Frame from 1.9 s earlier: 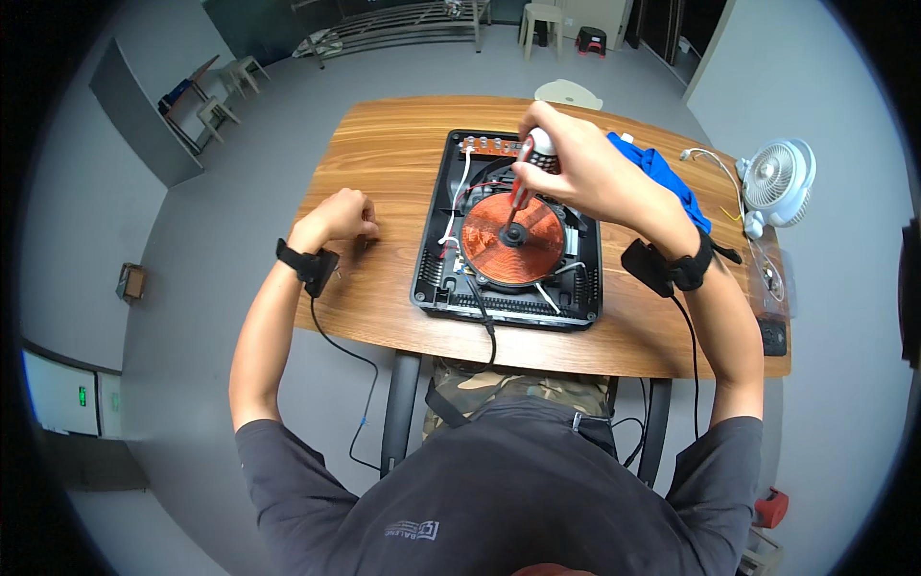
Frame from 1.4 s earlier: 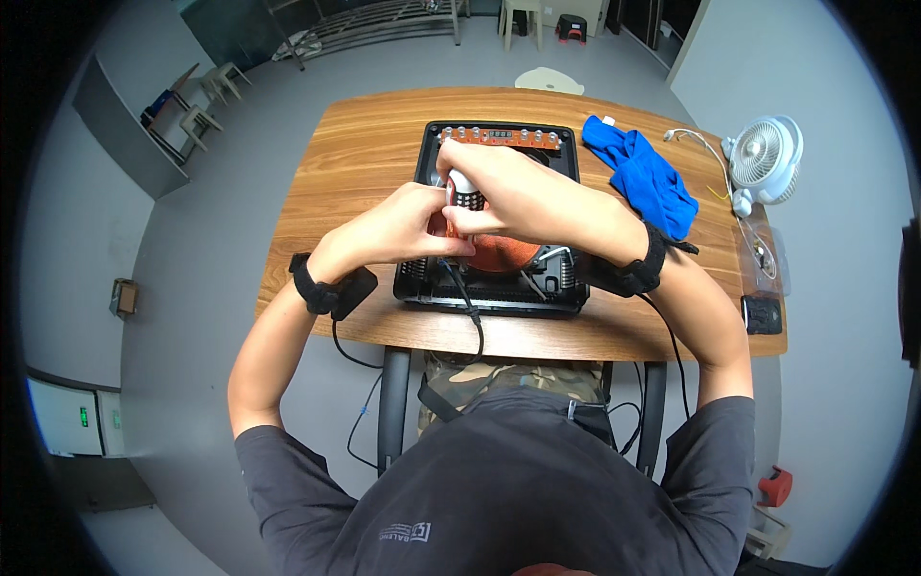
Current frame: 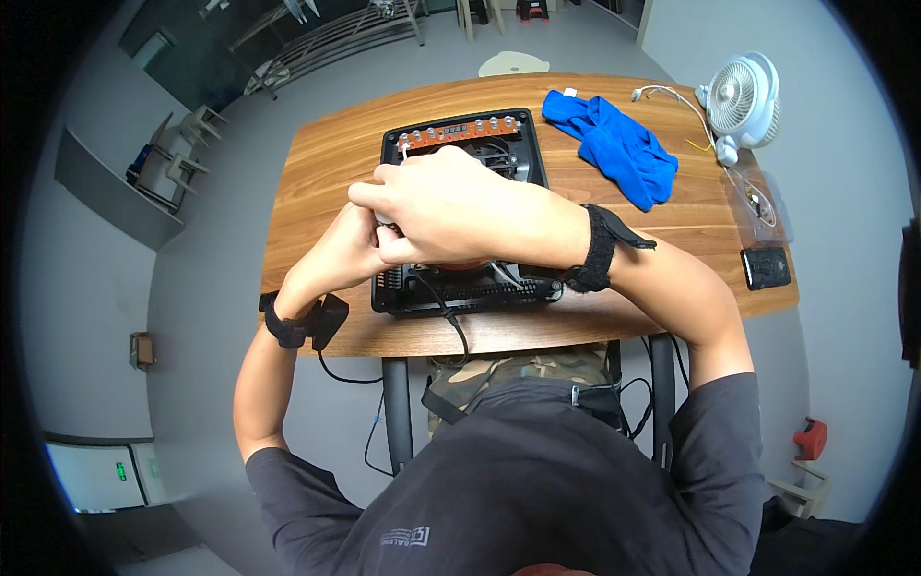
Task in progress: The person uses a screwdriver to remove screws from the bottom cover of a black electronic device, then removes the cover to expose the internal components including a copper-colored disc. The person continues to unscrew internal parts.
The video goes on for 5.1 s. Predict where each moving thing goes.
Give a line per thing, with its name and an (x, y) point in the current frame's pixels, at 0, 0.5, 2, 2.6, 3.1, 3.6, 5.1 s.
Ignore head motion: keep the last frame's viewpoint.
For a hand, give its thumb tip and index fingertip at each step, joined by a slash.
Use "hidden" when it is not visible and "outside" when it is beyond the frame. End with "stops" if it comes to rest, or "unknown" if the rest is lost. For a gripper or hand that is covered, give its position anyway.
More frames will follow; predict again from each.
red and white screwdriver: (386, 220) (372, 229) hidden (367, 220) (358, 211) (363, 216) (373, 220)
left hand: (415, 244)/(406, 225) (414, 254)/(402, 224) (410, 251)/(400, 235) (418, 252)/(406, 231) (405, 257)/(398, 241) stops

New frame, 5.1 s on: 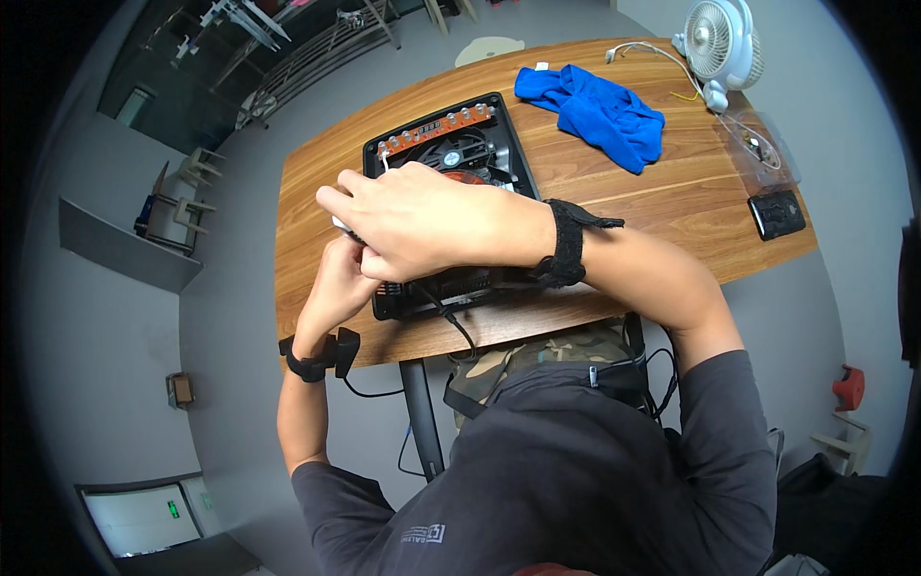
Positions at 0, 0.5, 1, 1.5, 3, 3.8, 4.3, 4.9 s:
red and white screwdriver: (353, 235) (350, 229) (371, 199) (376, 189) (588, 177) (567, 156) stops
copper coil disc: (463, 180) (463, 180) (463, 180) (463, 180) (463, 180) (463, 180) (426, 227) (432, 224)
left hand: (391, 259)/(386, 244) (400, 262)/(394, 250) (422, 279)/(417, 270) (423, 275)/(421, 268) (335, 282)/(330, 284) (383, 243)/(375, 221) (427, 249)/(405, 208) (417, 234)/(402, 214)
right hand: (364, 255)/(349, 205) (356, 245)/(350, 201) (367, 205)/(375, 163) (393, 197)/(396, 153) (580, 149)/(593, 132) (539, 154)/(553, 121) (498, 239)/(487, 179) (497, 234)/(483, 183)

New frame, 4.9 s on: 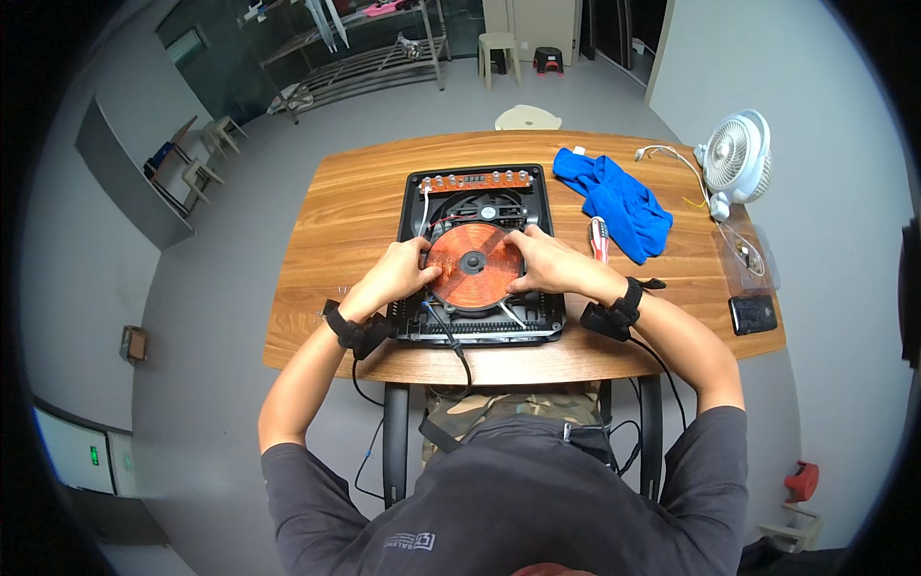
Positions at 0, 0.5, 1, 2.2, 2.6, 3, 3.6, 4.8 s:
copper coil disc: (473, 264) (472, 248) (480, 227) (477, 237) stops
left hand: (438, 269)/(427, 248) (433, 252)/(424, 235) (443, 229)/(437, 212) (425, 281)/(425, 273) (429, 279)/(427, 274) (425, 279)/(424, 273) (425, 280)/(425, 274) (421, 255)/(417, 251)
right hand: (511, 289)/(509, 241) (508, 275)/(506, 222) (515, 244)/(515, 201) (509, 244)/(509, 205) stops

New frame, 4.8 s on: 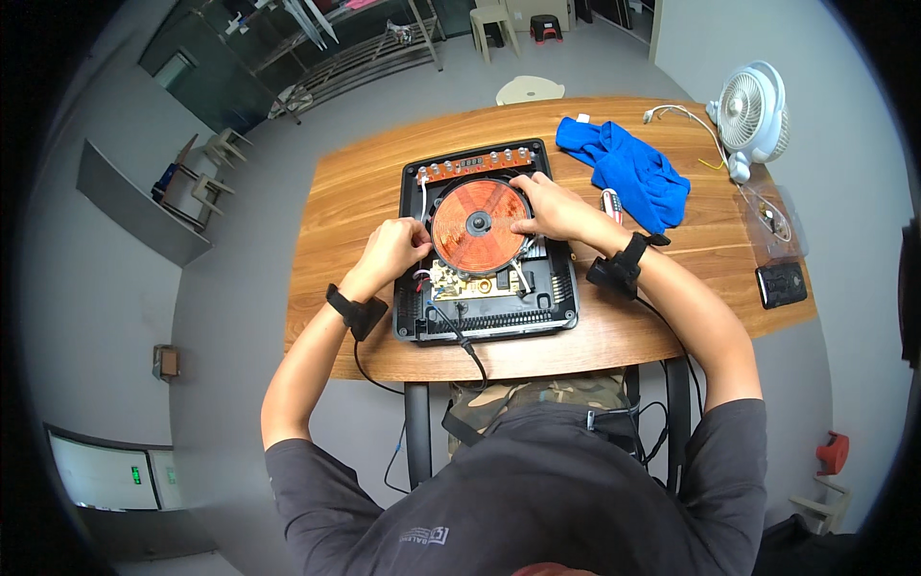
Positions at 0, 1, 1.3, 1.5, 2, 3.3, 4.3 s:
left hand: (427, 247)/(422, 243) (423, 230)/(423, 221) (428, 233)/(432, 221) (428, 235)/(433, 222) (425, 215)/(433, 204) (421, 218)/(423, 214) (423, 276)/(419, 268)
right hand: (512, 229)/(515, 183) (512, 225)/(516, 176) (511, 223)/(512, 175) (509, 220)/(509, 172) (510, 216)/(515, 170) (547, 195)/(557, 167) (610, 188)/(624, 182)

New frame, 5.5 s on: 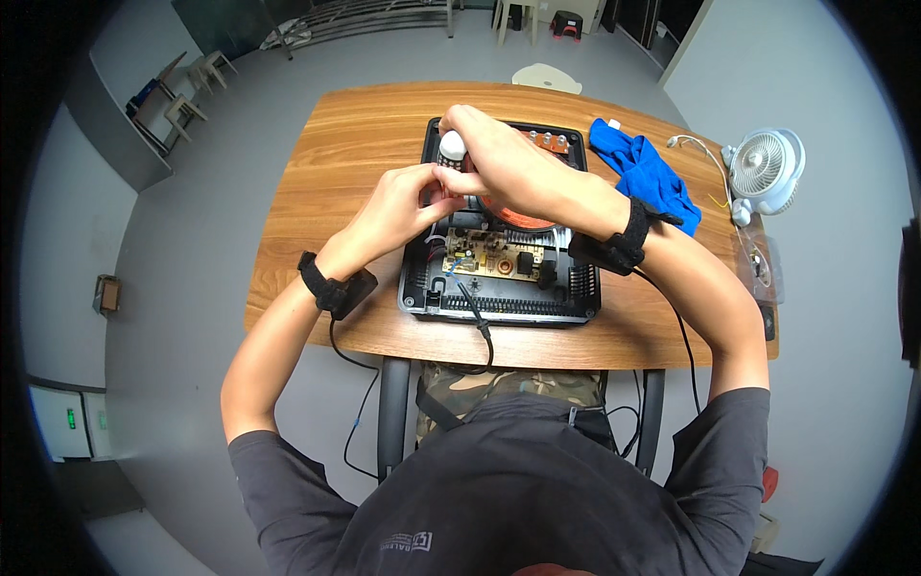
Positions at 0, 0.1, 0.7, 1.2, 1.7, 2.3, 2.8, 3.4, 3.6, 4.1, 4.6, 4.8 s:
red and white screwdriver: (450, 161) (448, 167) (446, 171) (442, 173) (435, 162) hidden hidden (419, 165) (429, 166) (417, 177) (431, 162) (435, 164)
left hand: (457, 200)/(447, 190) (457, 205)/(443, 195) (454, 208)/(443, 199) (451, 209)/(436, 202) (454, 203)/(435, 199) (451, 202)/(443, 188) (451, 196)/(438, 183) (444, 198)/(438, 184) (441, 200)/(436, 189) (438, 208)/(425, 189) (444, 202)/(440, 184) (446, 197)/(441, 180)
right hand: (438, 173)/(454, 139) (437, 178)/(452, 146) (434, 189)/(443, 150) (430, 188)/(442, 153) (421, 171)/(446, 155) (414, 173)/(434, 153) (428, 177)/(423, 162) (416, 177)/(424, 158) (423, 182)/(428, 155) (413, 188)/(416, 162) (424, 182)/(438, 151) (428, 181)/(436, 148)

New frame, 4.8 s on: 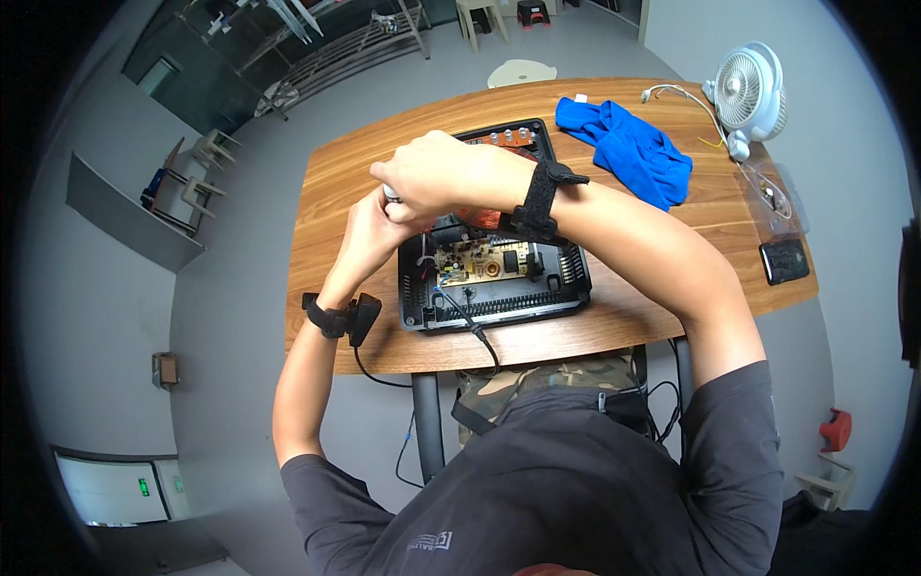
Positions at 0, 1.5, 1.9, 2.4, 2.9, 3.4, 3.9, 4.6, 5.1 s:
red and white screwdriver: (393, 197) (385, 198) (390, 198) (392, 195) (391, 196) (391, 198) (391, 188) (339, 210) (371, 193)
left hand: (423, 221)/(416, 207) (422, 218)/(411, 209) (416, 218)/(409, 209) (413, 220)/(404, 212) (420, 225)/(406, 214) (421, 223)/(407, 214) (412, 226)/(403, 209) (363, 265)/(359, 263) (358, 275)/(351, 270)
right hand: (395, 212)/(398, 181) (382, 211)/(386, 185) (383, 211)/(382, 185) (385, 209)/(388, 185) (387, 210)/(397, 181) (384, 210)/(394, 179) (382, 195)/(391, 164) (314, 203)/(334, 172) (350, 196)/(368, 165)

